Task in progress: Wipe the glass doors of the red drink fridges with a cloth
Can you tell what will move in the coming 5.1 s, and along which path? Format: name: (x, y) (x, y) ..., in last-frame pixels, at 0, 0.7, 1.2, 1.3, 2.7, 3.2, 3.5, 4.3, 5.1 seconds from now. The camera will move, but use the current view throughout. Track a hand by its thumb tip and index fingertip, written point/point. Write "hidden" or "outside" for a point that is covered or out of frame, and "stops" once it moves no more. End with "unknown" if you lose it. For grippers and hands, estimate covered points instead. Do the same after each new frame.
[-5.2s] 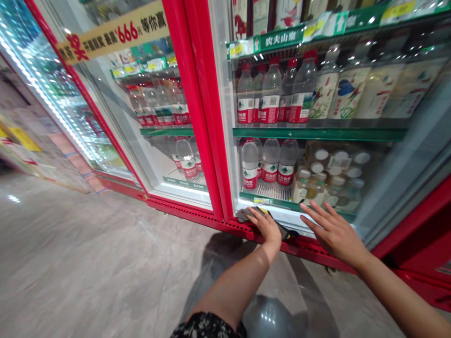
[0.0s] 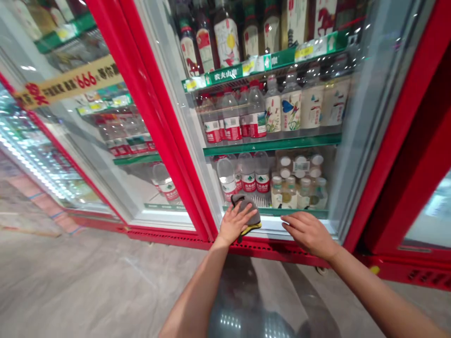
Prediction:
grey and yellow cleaning cloth: (246, 211) (211, 219) (198, 197) (198, 193) (133, 64) (130, 77) (125, 79) (109, 78) (126, 81)
red-framed glass fridge door: (261, 122) (261, 122) (261, 122) (261, 122) (261, 122) (261, 122) (261, 122) (261, 122) (265, 5)
left hand: (246, 226)/(254, 211) (207, 224)/(209, 204) (200, 216)/(202, 195) (199, 213)/(200, 193) (148, 95)/(126, 56) (155, 111)/(110, 70) (143, 108)/(111, 70) (109, 99)/(99, 63) (131, 100)/(130, 81)
right hand: (290, 229)/(282, 228) (248, 243)/(239, 242) (235, 240)/(225, 239) (231, 242)/(221, 241) (97, 19)/outside (115, 35)/(119, 47) (118, 38)/(122, 48) (94, 22)/(119, 50) (80, 11)/(93, 37)

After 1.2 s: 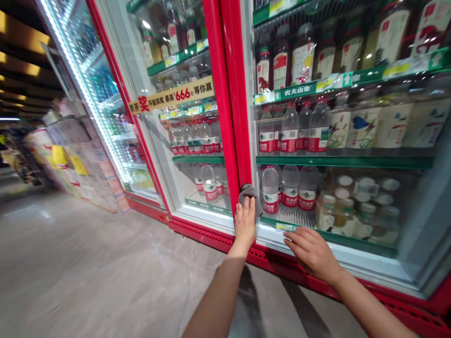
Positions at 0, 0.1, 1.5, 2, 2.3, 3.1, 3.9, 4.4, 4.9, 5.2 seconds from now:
grey and yellow cleaning cloth: (249, 198) (249, 194) (229, 78) (225, 88) (222, 89) (209, 89) (215, 91) (195, 99) hidden hidden
red-framed glass fridge door: (338, 141) (338, 141) (338, 141) (338, 141) (338, 141) (338, 141) (367, 22) outside outside hidden
left hand: (248, 217)/(254, 197) (247, 214)/(253, 194) (233, 103)/(228, 72) (234, 116)/(215, 82) (229, 113)/(215, 83) (202, 105)/(207, 78) (215, 106)/(219, 91) (190, 84)/(188, 62) unknown
right hand: (295, 249)/(282, 245) (291, 249)/(279, 246) (223, 46)/(219, 32) (223, 56)/(224, 65) (224, 59)/(225, 66) (214, 48)/(223, 68) (213, 41)/(217, 58) outside unknown

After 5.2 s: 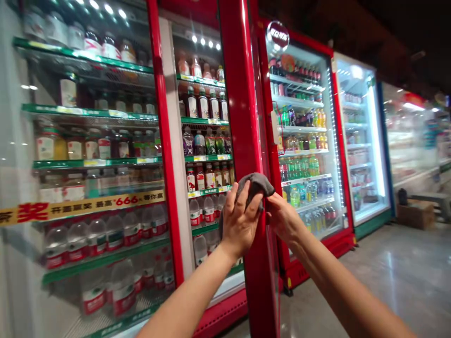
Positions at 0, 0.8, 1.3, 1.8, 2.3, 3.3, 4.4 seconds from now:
grey and yellow cleaning cloth: (250, 192) (307, 168) (335, 222) (358, 273) (372, 284) (406, 261) (387, 265)
red-framed glass fridge door: (259, 169) (287, 169) (302, 171) (311, 168) (300, 167) (307, 170) (320, 196)
left hand: (255, 202)/(261, 184) (327, 185)/(341, 169) (374, 247)/(402, 244) (406, 316)/(430, 320) (437, 329)/(442, 325) (395, 272)/(405, 261) (354, 257)/(360, 248)
right hand: (262, 194)/(259, 193) (335, 192)/(328, 184) (394, 208)/(384, 201) outside/(439, 254) outside (419, 275)/(416, 262) (382, 274)/(384, 261)

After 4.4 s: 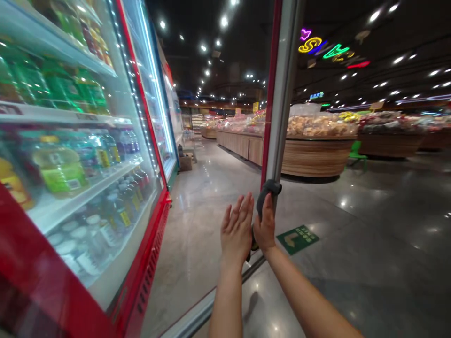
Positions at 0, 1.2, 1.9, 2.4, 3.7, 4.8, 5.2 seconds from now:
grey and yellow cleaning cloth: (265, 202) (228, 279) (230, 278) (235, 269) (235, 251) (204, 278) (187, 310)
red-framed glass fridge door: (148, 160) (168, 172) (171, 177) (169, 176) (141, 177) (147, 178) (151, 179)
left hand: (249, 219)/(255, 199) (215, 258)/(225, 236) (214, 254)/(223, 229) (213, 254)/(222, 230) (202, 255)/(214, 230) (161, 286)/(173, 249) (156, 288)/(172, 247)
right hand: (260, 216)/(268, 198) (235, 263)/(247, 241) (237, 255)/(242, 239) (240, 249)/(245, 234) (231, 245)/(237, 223) (203, 288)/(193, 268) (185, 320)/(167, 307)

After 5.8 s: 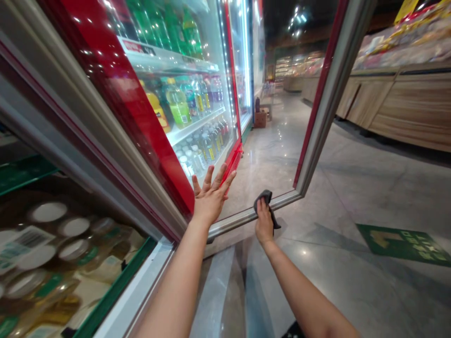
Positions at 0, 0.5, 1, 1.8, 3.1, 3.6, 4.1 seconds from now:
grey and yellow cleaning cloth: (266, 207) (283, 206) (293, 185) (286, 172) (272, 158) (252, 162) (253, 173)
red-framed glass fridge door: (218, 108) (209, 99) (200, 93) (207, 96) (231, 84) (235, 84) (232, 86)
left hand: (223, 195)/(233, 173) (225, 192)/(233, 172) (223, 191)/(231, 171) (222, 191)/(231, 171) (217, 215)/(225, 202) (217, 216)/(226, 203) (199, 205)/(206, 187)
right hand: (259, 217)/(256, 201) (287, 186)/(298, 174) (294, 175)/(301, 160) (281, 183)/(277, 164) (266, 171)/(258, 151) (247, 174)/(231, 158) (248, 182)/(237, 168)

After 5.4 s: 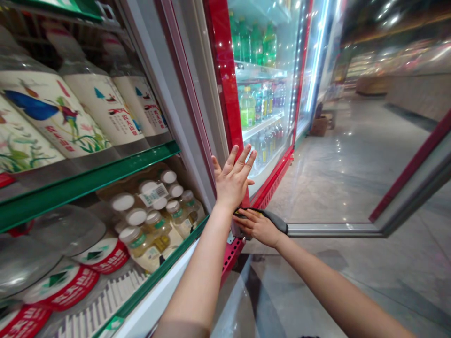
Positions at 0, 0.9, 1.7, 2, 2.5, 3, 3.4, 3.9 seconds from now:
grey and yellow cleaning cloth: (264, 221) (258, 220) (260, 211) (268, 212) (262, 222) (301, 220) (337, 217) (362, 191)
red-framed glass fridge door: (310, 117) hidden (312, 115) (321, 109) (316, 100) (309, 98) (295, 83) (289, 88)
right hand: (246, 233)/(236, 228) (249, 230)/(243, 232) (252, 219)/(242, 215) (269, 218)/(259, 216) (267, 228)/(256, 222) (310, 215)/(332, 207) (353, 210)/(390, 213) (369, 187)/(404, 172)

